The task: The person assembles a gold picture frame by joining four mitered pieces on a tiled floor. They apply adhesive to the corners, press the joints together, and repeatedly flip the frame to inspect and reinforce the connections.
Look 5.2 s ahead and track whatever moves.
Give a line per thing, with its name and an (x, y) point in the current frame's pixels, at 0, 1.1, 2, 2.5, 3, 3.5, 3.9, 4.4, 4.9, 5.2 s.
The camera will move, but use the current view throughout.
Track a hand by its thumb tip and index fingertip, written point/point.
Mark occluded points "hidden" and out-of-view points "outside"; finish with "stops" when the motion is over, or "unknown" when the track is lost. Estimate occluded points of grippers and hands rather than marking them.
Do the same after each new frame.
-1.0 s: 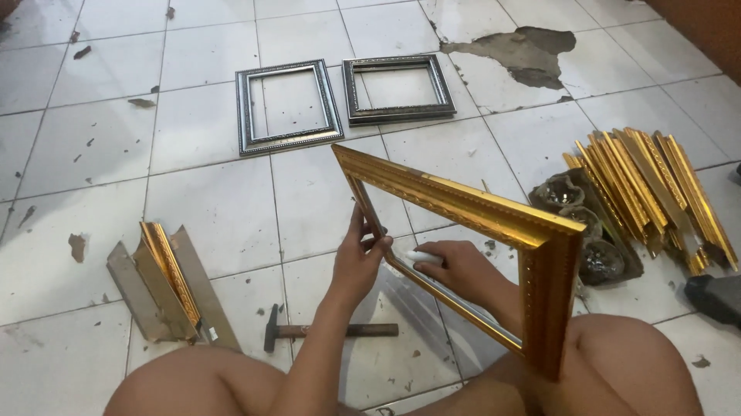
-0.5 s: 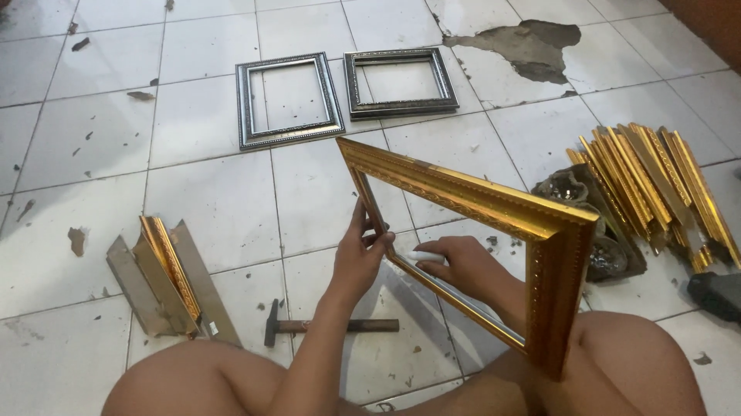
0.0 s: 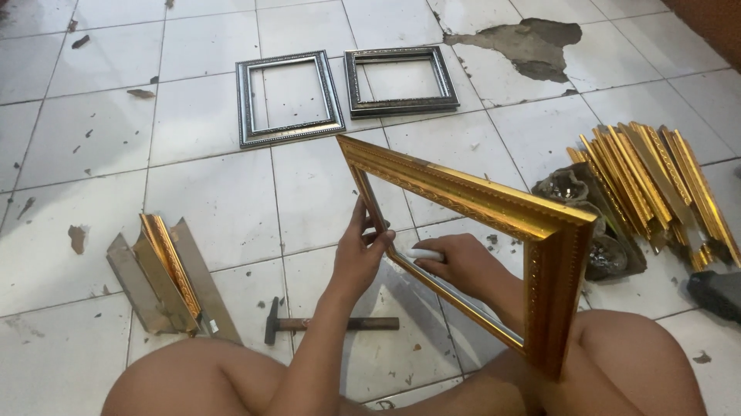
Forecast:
gold picture frame: (461, 243) (381, 157) (393, 175) (398, 171) (397, 178) (396, 178) (396, 177) (396, 172) (397, 167) (396, 164)
left hand: (394, 231)/(360, 198) (369, 208)/(358, 213) (396, 215)/(351, 208) (391, 208)/(351, 201) (390, 211)/(354, 204) (390, 211)/(357, 206) (391, 210)/(356, 206) (393, 207)/(353, 201) (392, 207)/(353, 200) (383, 207)/(350, 199)
right hand: (421, 261)/(414, 244) (452, 210)/(428, 208) (428, 217)/(419, 228) (431, 212)/(422, 226) (430, 213)/(423, 229) (429, 213)/(422, 229) (429, 213)/(423, 229) (429, 213)/(421, 228) (428, 211)/(420, 226) (430, 208)/(419, 220)

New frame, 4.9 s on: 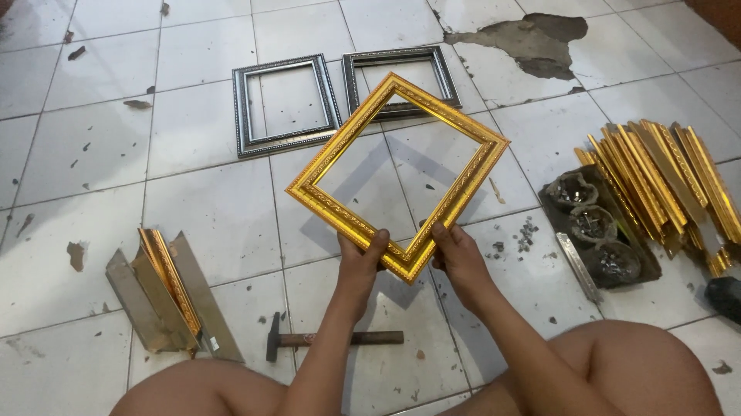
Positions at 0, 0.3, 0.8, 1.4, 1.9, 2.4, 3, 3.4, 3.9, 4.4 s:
gold picture frame: (398, 176) (397, 172) (437, 127) (268, 174) (328, 185) (315, 207) (337, 218) (333, 209) (339, 216) (339, 216)
left hand: (393, 220)/(354, 211) (384, 219)/(351, 210) (438, 242)/(413, 208) (282, 228)/(285, 215) (322, 227)/(327, 217) (312, 242)/(315, 233) (335, 271)/(329, 259) (335, 266)/(320, 257) (383, 312)/(366, 267) (392, 312)/(372, 267)
right hand: (432, 221)/(424, 236) (434, 218)/(422, 229) (431, 215)/(424, 226) (373, 281)/(396, 240) (402, 300)/(392, 292) (413, 291)/(407, 277) (409, 293)/(404, 276) (411, 289)/(406, 269) (481, 268)/(474, 261) (534, 262)/(522, 239)

